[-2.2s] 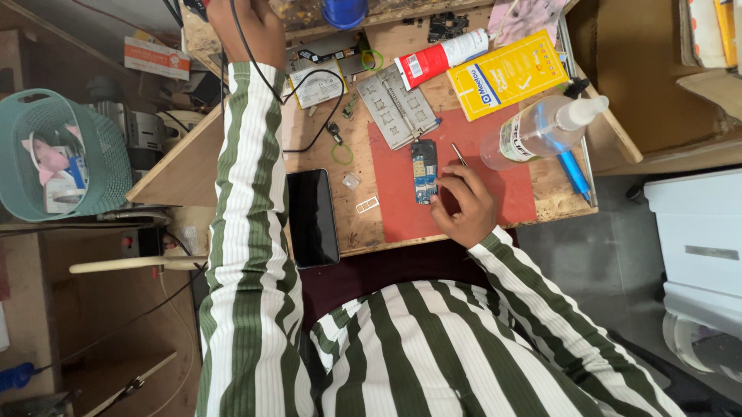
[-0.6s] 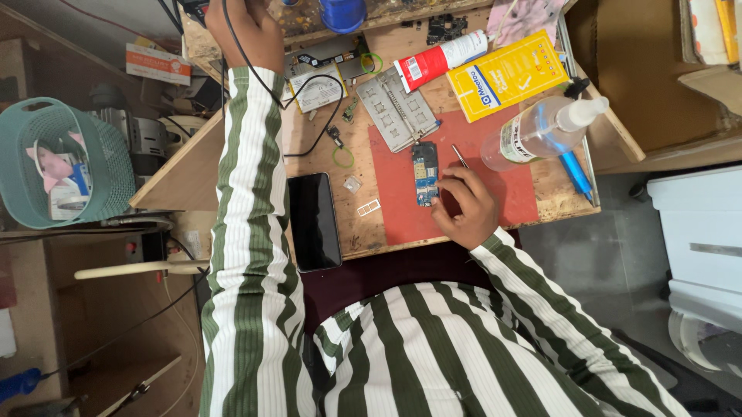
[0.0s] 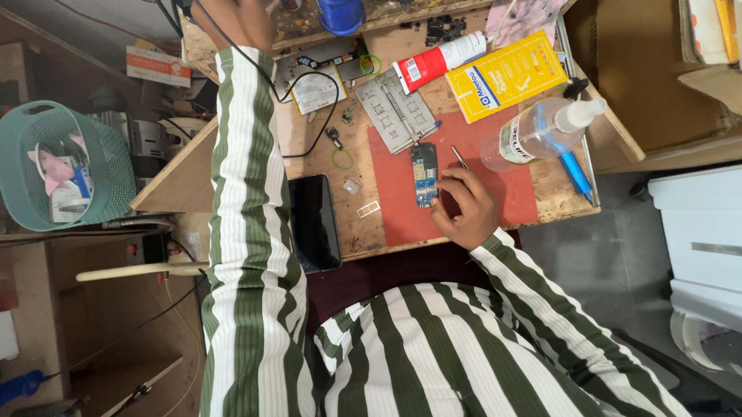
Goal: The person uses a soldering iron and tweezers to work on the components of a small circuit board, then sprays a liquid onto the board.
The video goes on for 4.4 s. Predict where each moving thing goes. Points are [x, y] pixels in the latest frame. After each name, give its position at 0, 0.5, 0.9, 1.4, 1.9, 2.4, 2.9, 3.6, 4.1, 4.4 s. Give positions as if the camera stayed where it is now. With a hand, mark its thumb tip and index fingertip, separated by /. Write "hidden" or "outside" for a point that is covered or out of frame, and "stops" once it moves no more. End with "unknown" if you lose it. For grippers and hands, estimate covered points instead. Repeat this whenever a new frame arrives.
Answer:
blue soldering iron: hidden hidden hidden [251, 45] [364, 188] [372, 200] stops
metal tweezers: [461, 161] [461, 161] [461, 161] [461, 161] [461, 161] [469, 170] [465, 186] [478, 185] [486, 237] [531, 249]
clear spray bottle: [533, 134] [533, 134] [533, 134] [533, 134] [533, 134] [533, 134] [533, 134] [533, 134] [556, 165] [528, 157]
left hand: [238, 17]/[247, 24] [229, 20]/[242, 32] outside/[210, 0] [240, 38]/[254, 38] [359, 189]/[362, 184] [370, 199]/[374, 196] stops
right hand: [436, 200]/[441, 184] [436, 200]/[441, 184] [437, 198]/[442, 182] [441, 197]/[443, 178] [443, 207]/[440, 189] [463, 189]/[473, 174] [461, 196]/[469, 197] [471, 201]/[474, 182] [466, 227]/[463, 224] [506, 235]/[514, 238]

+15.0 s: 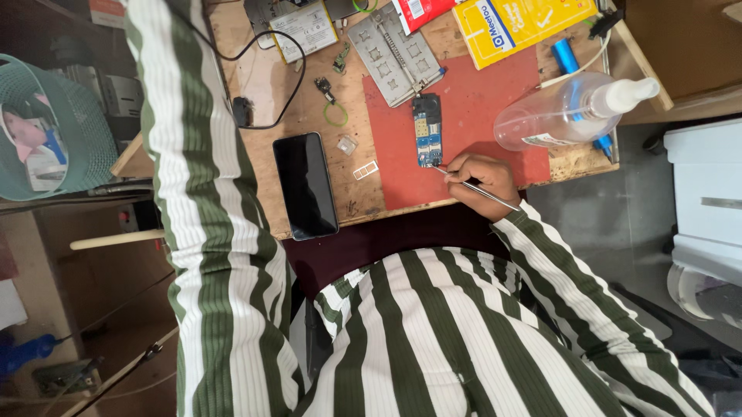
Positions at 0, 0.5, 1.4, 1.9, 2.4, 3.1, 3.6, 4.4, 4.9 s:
blue soldering iron: hidden [270, 55] [369, 156] stops

